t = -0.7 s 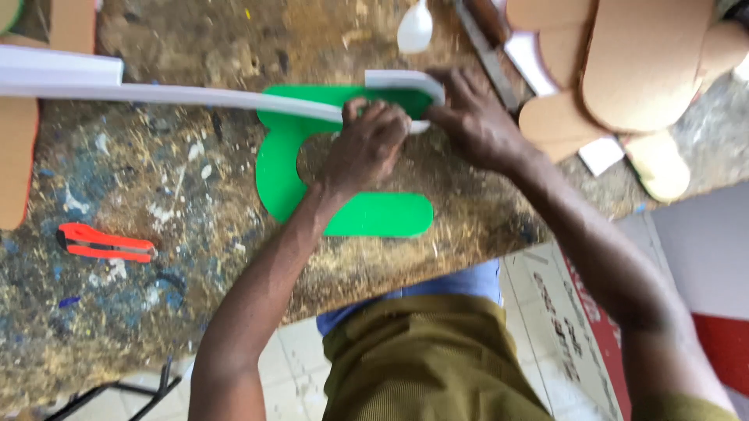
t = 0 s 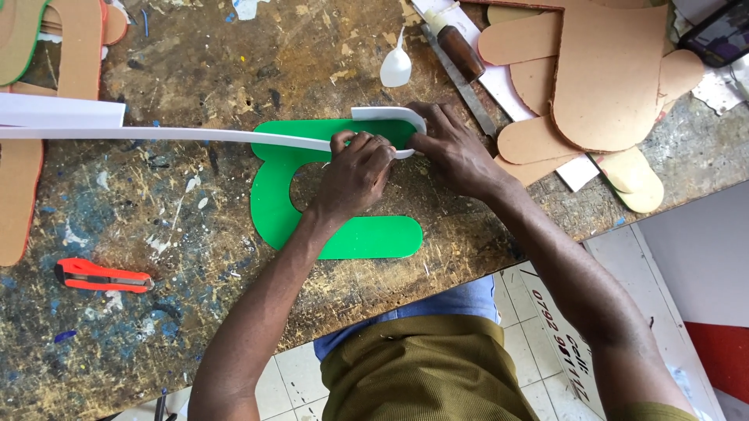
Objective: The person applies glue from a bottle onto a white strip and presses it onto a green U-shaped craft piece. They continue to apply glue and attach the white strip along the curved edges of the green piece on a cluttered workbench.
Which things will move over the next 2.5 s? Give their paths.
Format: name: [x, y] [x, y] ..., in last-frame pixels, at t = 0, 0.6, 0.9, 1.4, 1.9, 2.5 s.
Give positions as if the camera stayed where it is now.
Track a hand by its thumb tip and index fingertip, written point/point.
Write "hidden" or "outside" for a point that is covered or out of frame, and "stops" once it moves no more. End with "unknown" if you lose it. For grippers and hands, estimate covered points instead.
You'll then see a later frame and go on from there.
right hand: [436, 150]/[410, 148] [428, 143]/[404, 145] [421, 144]/[402, 144] [397, 156]/[401, 140] [432, 136]/[404, 106] [438, 125]/[418, 96]

